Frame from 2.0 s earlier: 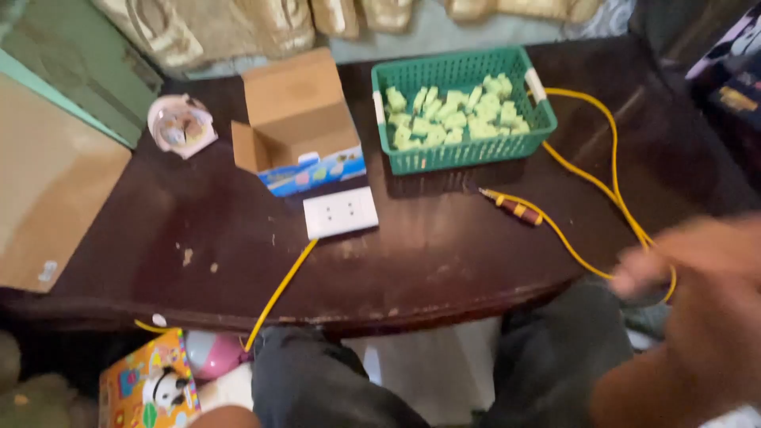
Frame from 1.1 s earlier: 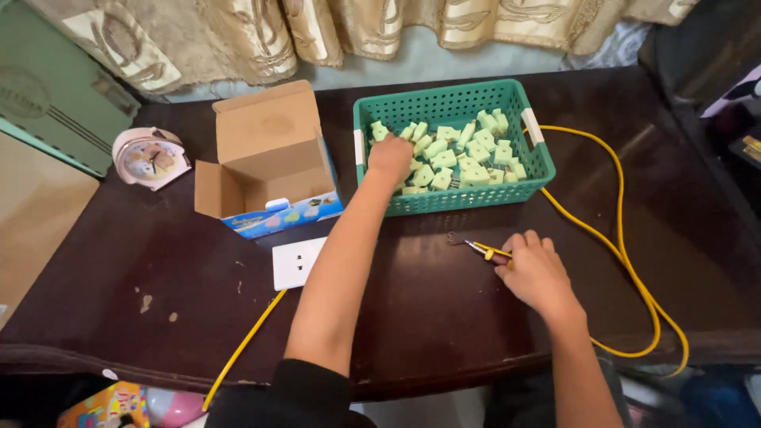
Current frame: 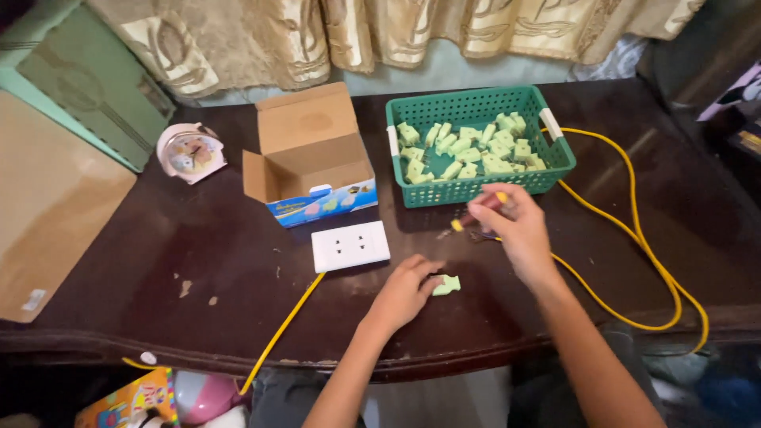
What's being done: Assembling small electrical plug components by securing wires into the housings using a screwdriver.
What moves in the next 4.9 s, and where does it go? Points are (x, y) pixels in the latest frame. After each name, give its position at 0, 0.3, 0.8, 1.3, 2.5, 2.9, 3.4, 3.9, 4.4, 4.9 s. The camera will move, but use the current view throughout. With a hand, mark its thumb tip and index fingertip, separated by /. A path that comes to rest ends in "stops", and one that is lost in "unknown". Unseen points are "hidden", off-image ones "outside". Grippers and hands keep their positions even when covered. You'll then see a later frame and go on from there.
maroon and yellow screwdriver: (473, 215) (472, 214) (458, 236) (448, 241) (444, 243) (441, 248) (442, 251) (443, 248) (434, 256) (446, 243)
left hand: (442, 279)/(444, 266) (446, 297)/(439, 271) (437, 291)/(431, 270) (435, 292)/(431, 270) stops
right hand: (469, 209)/(480, 189) (474, 213)/(480, 201) (475, 224)/(473, 212) (451, 240)/(451, 226) (442, 250)/(439, 235) (443, 256)/(431, 233) (442, 255)/(436, 241) (445, 251)/(433, 244) (447, 249)/(424, 239) (441, 251)/(446, 239)

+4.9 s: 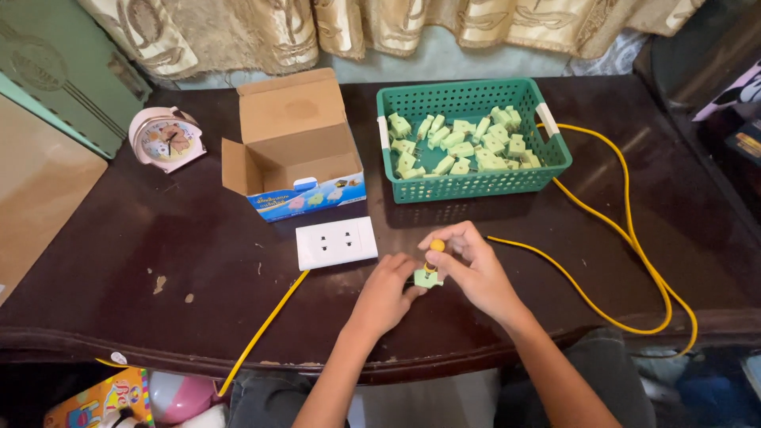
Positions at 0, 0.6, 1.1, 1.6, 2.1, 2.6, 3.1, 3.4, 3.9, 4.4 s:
right hand: (430, 255)/(436, 243) (437, 251)/(421, 239) (432, 259)/(429, 228) (438, 253)/(432, 242) (433, 255)/(444, 234) (440, 247)/(425, 233) (433, 254)/(448, 232) (430, 253)/(446, 247) (450, 232)/(430, 219) (436, 245)/(438, 242)

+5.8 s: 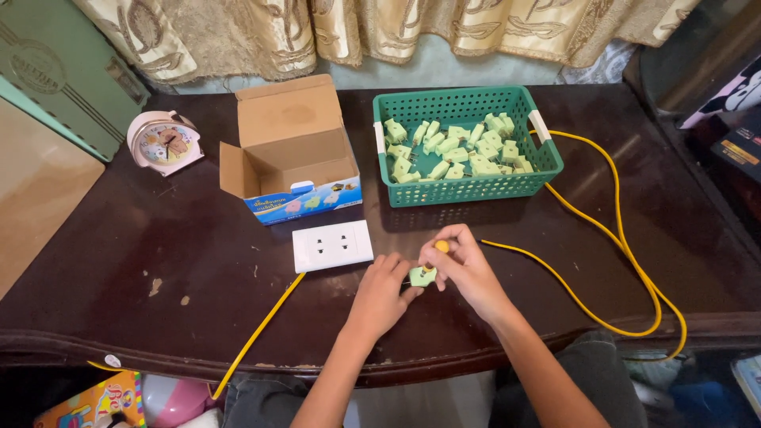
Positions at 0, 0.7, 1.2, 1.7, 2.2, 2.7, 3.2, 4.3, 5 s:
maroon and yellow screwdriver: (436, 253) (431, 254) (429, 250) (428, 249) (428, 249) (457, 232) (442, 244) (445, 230) (444, 230)
light green plug body: (422, 276) (420, 278) (420, 277) (418, 278) (419, 278) (419, 276) (422, 298) (424, 272) (425, 264)
left hand: (417, 293)/(415, 273) (414, 292)/(413, 275) (414, 292)/(412, 276) (415, 292)/(414, 271) (412, 290)/(416, 266) (417, 294)/(406, 241) (418, 310)/(412, 253) (426, 290)/(422, 287) (424, 274)/(422, 263)
right hand: (430, 248)/(434, 237) (425, 252)/(427, 235) (439, 238)/(425, 224) (436, 239)/(423, 228) (435, 241)/(426, 234) (479, 217)/(466, 206) (456, 227)/(450, 228) (463, 225)/(462, 221) (461, 226)/(461, 221)

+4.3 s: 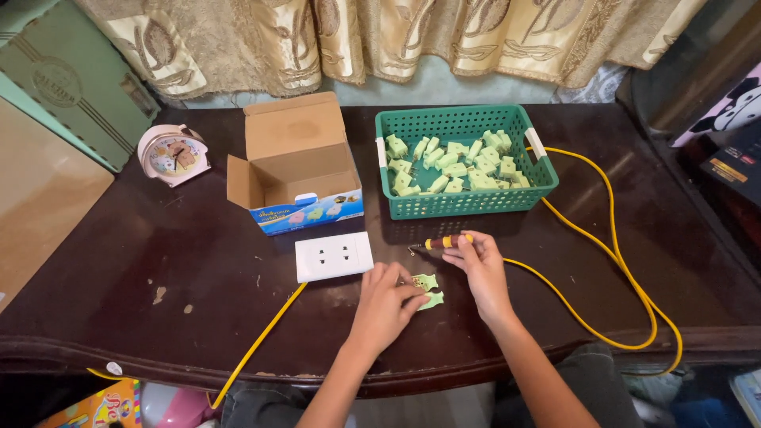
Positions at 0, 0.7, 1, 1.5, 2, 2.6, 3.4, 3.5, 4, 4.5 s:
maroon and yellow screwdriver: (445, 243) (444, 243) (443, 243) (459, 233) (472, 246) (464, 259) (440, 262) (440, 262) (443, 265) (448, 264)
left hand: (426, 302)/(422, 299) (424, 286)/(422, 275) (430, 276)/(413, 258) (419, 267)/(408, 251) (399, 273)/(393, 273) (400, 262)/(396, 267) (401, 255)/(399, 247) (401, 255)/(398, 244) (403, 256)/(404, 245) (407, 259)/(406, 251)
right hand: (463, 238)/(462, 234) (461, 239)/(461, 235) (459, 239)/(460, 234) (487, 236)/(485, 235) (470, 268)/(468, 229) (465, 242)/(446, 249) (432, 267)/(422, 261) (432, 267)/(422, 261) (432, 271)/(429, 263) (439, 273)/(442, 260)

